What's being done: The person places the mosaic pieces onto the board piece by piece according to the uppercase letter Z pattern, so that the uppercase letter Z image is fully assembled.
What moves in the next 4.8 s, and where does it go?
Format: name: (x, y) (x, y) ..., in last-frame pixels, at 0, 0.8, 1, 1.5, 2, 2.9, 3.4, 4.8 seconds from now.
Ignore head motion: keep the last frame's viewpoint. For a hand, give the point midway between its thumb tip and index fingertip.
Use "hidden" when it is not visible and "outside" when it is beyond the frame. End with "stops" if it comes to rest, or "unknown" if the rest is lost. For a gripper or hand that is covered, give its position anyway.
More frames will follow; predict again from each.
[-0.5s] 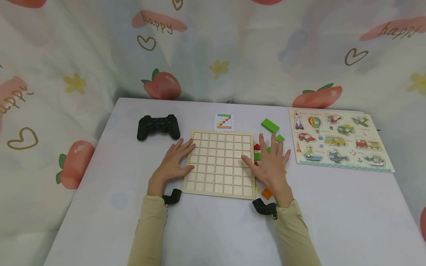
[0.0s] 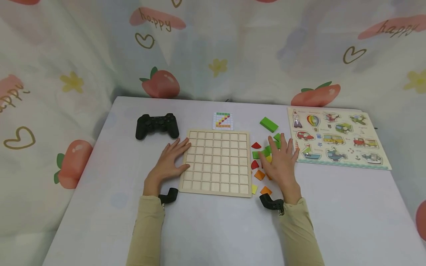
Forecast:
green square tile: (278, 137) (278, 137) (278, 137) (278, 136) (274, 136) (204, 133) (192, 136) (196, 136)
yellow square tile: hidden (245, 151) (245, 151) (245, 151) (245, 151) (245, 151) (245, 151) (258, 150)
left hand: (198, 154) (192, 154) (190, 155) (189, 155) (189, 155) (189, 155) (189, 155) (194, 156)
right hand: (272, 145) (269, 147) (270, 148) (283, 142) (285, 139) (215, 132) (201, 133) (266, 155)

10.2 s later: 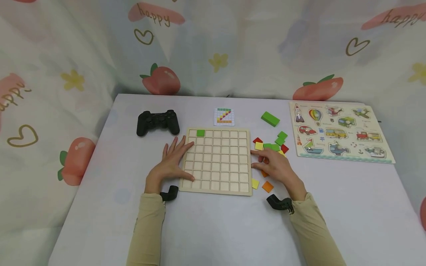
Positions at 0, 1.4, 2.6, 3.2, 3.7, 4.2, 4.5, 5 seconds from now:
green square tile: (282, 135) (282, 135) (236, 127) (207, 133) stops
green square tile: (280, 141) (280, 141) (280, 141) (280, 141) (280, 141) (279, 141) (276, 136) (216, 134)
right hand: (258, 159) (262, 161) (246, 127) (216, 132) (248, 125) (286, 143) (283, 136) (225, 132)

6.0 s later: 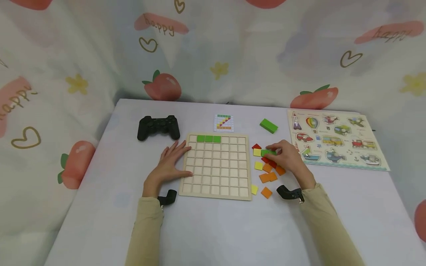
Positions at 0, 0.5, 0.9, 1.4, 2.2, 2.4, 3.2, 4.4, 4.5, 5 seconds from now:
green square tile: (266, 153) (249, 140) (224, 141) stops
green square tile: (273, 154) (273, 154) (273, 154) (273, 154) (236, 140) stops
yellow square tile: (254, 189) (254, 189) (254, 189) (254, 189) (254, 189) (254, 189) (254, 189) (245, 152) (239, 150) (225, 147)
right hand: (273, 153) (259, 140) (233, 138) (272, 144) (245, 138) (241, 138) (263, 185) (256, 154) (250, 152) (235, 148)

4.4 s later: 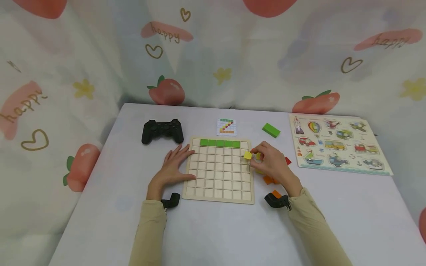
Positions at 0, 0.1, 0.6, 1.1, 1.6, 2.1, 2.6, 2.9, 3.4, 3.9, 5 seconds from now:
yellow square tile: (248, 155) (242, 153) (228, 150) stops
yellow square tile: (261, 169) (261, 169) (261, 169) (261, 169) (260, 168) (232, 158) (220, 157) stops
yellow square tile: (281, 167) (281, 167) (281, 167) (281, 167) (281, 167) (281, 167) (281, 167) (281, 167) (281, 167) (285, 167) (214, 164)
right hand: (258, 158) (253, 155) (238, 151) (257, 153) (268, 170) (242, 160) (228, 158) (228, 158) (281, 161) (288, 170) (220, 165)

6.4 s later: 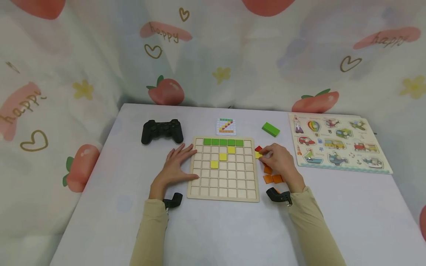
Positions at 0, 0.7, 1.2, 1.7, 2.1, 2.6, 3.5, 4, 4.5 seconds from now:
yellow square tile: (258, 155) (237, 151) (205, 172) stops
red quarter-circle tile: (258, 149) (258, 149) (258, 149) (258, 144) (257, 141) (238, 149) stops
red quarter-circle tile: (287, 159) (287, 159) (287, 159) (287, 159) (287, 159) (287, 159) (282, 155) (280, 153) (244, 147)
right hand: (267, 156) (246, 153) (213, 171) unknown

